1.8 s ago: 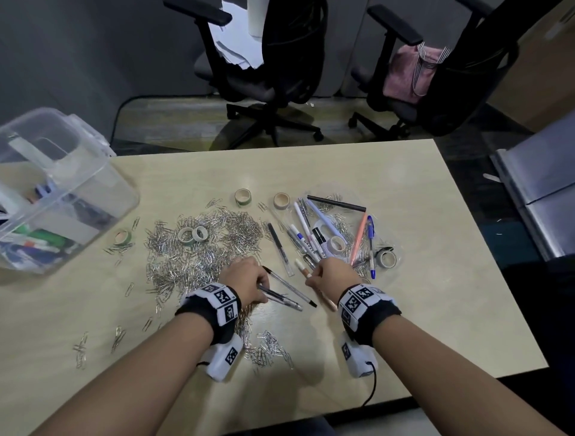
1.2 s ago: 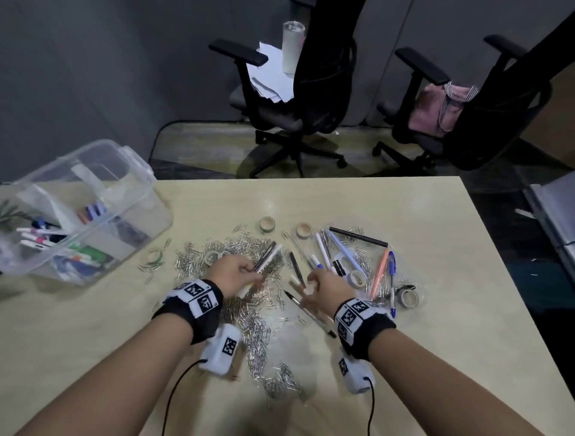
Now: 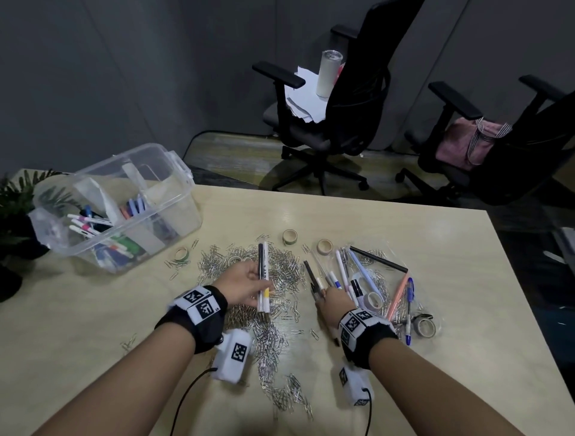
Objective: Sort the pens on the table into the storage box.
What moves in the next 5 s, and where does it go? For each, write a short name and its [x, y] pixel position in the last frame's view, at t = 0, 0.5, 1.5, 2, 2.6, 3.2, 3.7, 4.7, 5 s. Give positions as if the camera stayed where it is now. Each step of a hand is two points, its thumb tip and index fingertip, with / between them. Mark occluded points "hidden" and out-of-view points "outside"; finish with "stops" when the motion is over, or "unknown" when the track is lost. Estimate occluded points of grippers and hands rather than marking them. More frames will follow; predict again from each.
black pen and white-yellow marker bunch: [263, 277] [261, 253] [47, 204] [60, 201] [28, 200] [43, 180] hidden hidden hidden
white marker with orange band: hidden [312, 255] [133, 184] [110, 177] [83, 177] hidden hidden hidden hidden
slim black-capped pen: [314, 281] [302, 248] [127, 187] hidden hidden hidden hidden hidden hidden
left hand: [270, 284]/[267, 278] [266, 260]/[264, 256] [56, 204]/[58, 198] [65, 205]/[71, 197] [41, 205]/[33, 195] [54, 189]/[54, 187] [89, 187]/[93, 183] [331, 287]/[318, 276] [347, 272]/[338, 272]
right hand: [321, 299]/[322, 305] [313, 268]/[307, 266] [132, 199]/[134, 196] [103, 187]/[106, 189] [72, 183]/[76, 186] [56, 210]/[58, 201] [108, 191]/[119, 185] [363, 276]/[372, 267] [361, 272]/[366, 271]

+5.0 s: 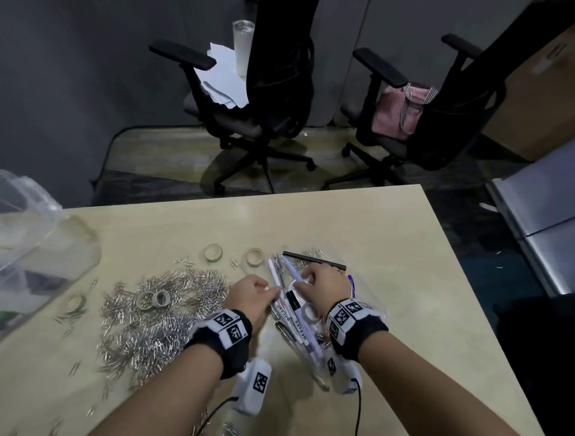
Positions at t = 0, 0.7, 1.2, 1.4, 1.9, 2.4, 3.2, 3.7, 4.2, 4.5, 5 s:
white marker with pink band: [277, 277] [269, 271] [227, 280] [236, 278] [242, 267] [218, 274] [22, 283] outside outside outside outside
light blue pen: [294, 271] [301, 255] [290, 251] [283, 256] [279, 257] [275, 240] [42, 261] outside outside outside hidden
solid black pen: [314, 261] [299, 261] [285, 250] [278, 256] [274, 257] [268, 243] [27, 253] outside outside outside hidden
clear grey pen: hidden hidden [280, 271] [275, 280] [263, 301] [240, 301] outside outside outside outside hidden
left hand: [279, 286]/[270, 286] [273, 269]/[268, 275] [244, 280]/[240, 285] [256, 276]/[246, 286] [259, 272]/[245, 281] [232, 263]/[233, 275] [0, 277]/[9, 283] outside outside outside outside
right hand: [295, 280]/[302, 277] [307, 262]/[312, 259] [281, 264]/[290, 265] [273, 275]/[287, 272] [277, 270]/[288, 275] [262, 252]/[267, 256] [26, 283]/[37, 280] outside outside outside outside

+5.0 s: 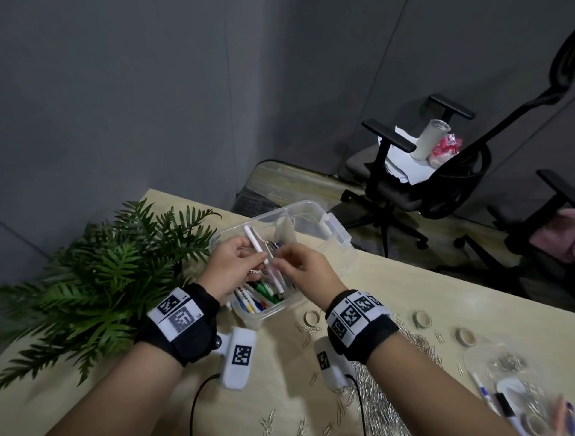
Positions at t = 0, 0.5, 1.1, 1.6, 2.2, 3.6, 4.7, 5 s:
white marker with purple band: hidden hidden hidden hidden outside [464, 425] [454, 408] [448, 406]
bunch of black- and blue-capped markers: [499, 405] [499, 405] [499, 405] [499, 405] [505, 419] [495, 404] [486, 398] [484, 399]
left hand: [266, 252]/[264, 246] [248, 236]/[248, 237] [427, 324]/[412, 318] [503, 425]/[491, 420] [500, 406]/[500, 415] [468, 390]/[472, 406] [459, 376]/[467, 391] [453, 377]/[458, 390]
right hand: [272, 260]/[273, 256] [269, 265]/[268, 263] [464, 364]/[468, 353] [534, 435]/[536, 430] [512, 409]/[513, 409] [508, 414]/[501, 408] [499, 403]/[482, 383] [498, 405]/[485, 386]

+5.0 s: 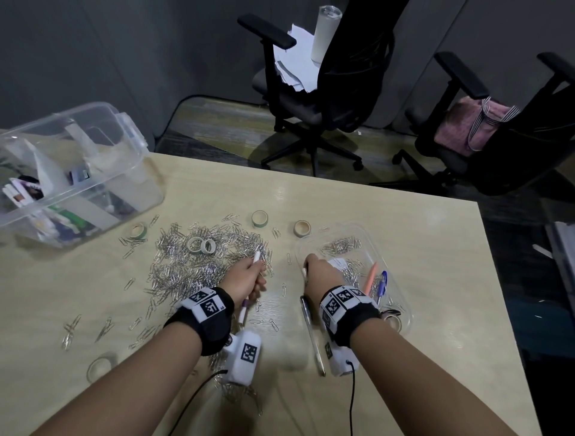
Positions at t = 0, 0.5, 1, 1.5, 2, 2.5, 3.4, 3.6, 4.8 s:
white marker with purple band: [250, 288] [247, 285] [287, 290] [298, 289] [292, 282] [269, 268] [66, 211] [16, 203] outside
bunch of black- and blue-capped markers: [308, 280] [316, 279] [381, 280] [390, 291] [389, 279] [350, 268] [109, 216] [67, 199] [15, 125]
clear ballpoint with black cap: [313, 335] [313, 335] [313, 335] [309, 340] [293, 308] [276, 278] [76, 201] [22, 178] hidden
blue ballpoint pen: [382, 288] [382, 288] [382, 288] [382, 288] [384, 295] [348, 274] [45, 206] [2, 190] hidden
left hand: [259, 262]/[266, 273] [260, 266]/[264, 273] [306, 279]/[298, 287] [319, 305]/[302, 305] [303, 293]/[296, 297] [281, 251]/[281, 258] [76, 198]/[84, 195] [25, 188]/[31, 186] outside
right hand: [315, 282]/[309, 269] [307, 280]/[309, 264] [365, 268]/[372, 271] [372, 297]/[385, 301] [379, 280]/[385, 289] [337, 264]/[338, 270] [89, 218]/[90, 219] [55, 209]/[55, 207] outside/[16, 124]

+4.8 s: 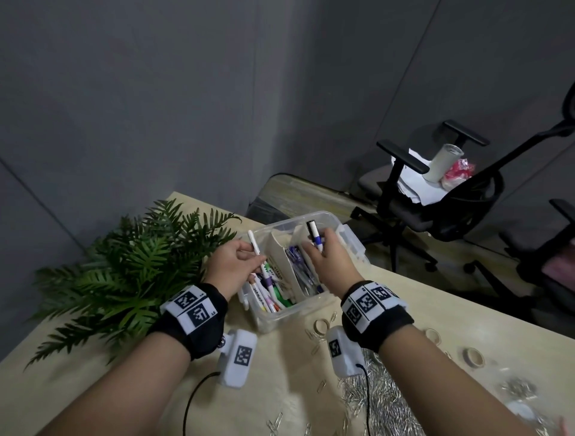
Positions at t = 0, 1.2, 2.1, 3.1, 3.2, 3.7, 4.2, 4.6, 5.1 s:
orange pen: outside outside outside outside outside [573, 408] [502, 358] [387, 296] [319, 250]
dark ballpoint with black cap: hidden hidden outside outside outside outside [433, 346] [328, 305] [293, 252]
left hand: [264, 256]/[256, 250] [344, 275]/[335, 272] outside outside outside outside/[508, 430] [441, 381]/[430, 366] [348, 332]/[326, 291] [302, 273]/[297, 263]
right hand: [305, 239]/[309, 237] [378, 285]/[377, 282] outside outside outside outside [517, 369]/[516, 367] [399, 314]/[392, 299] [325, 261]/[320, 250]

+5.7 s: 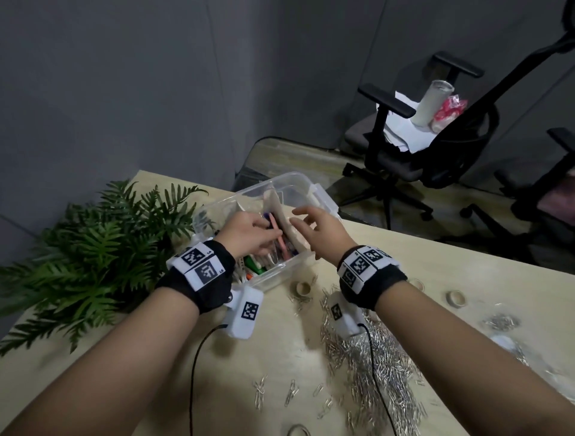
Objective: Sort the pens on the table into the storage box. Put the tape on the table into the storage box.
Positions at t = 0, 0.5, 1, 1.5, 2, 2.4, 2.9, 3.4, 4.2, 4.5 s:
green-edged tape roll: [303, 289] [303, 289] [303, 288] [308, 296] [337, 271] [296, 212] [274, 192] hidden hidden hidden
pair of white tape rolls: [361, 307] [361, 307] [360, 308] [363, 307] [365, 274] [339, 223] [305, 193] hidden hidden hidden
left hand: [280, 231]/[277, 231] [353, 304]/[342, 289] [314, 308]/[306, 275] [316, 300]/[311, 287] [353, 281]/[342, 266] [308, 221]/[298, 205] [284, 197]/[278, 179] [314, 207]/[305, 196] [443, 302]/[430, 272] [427, 302]/[418, 275]
right hand: [291, 217]/[293, 210] [371, 304]/[377, 287] [358, 325]/[360, 298] [361, 319]/[363, 300] [364, 286]/[363, 266] [337, 229]/[336, 209] [301, 195]/[304, 182] [335, 213]/[344, 204] [466, 313]/[470, 288] [452, 307]/[452, 286]

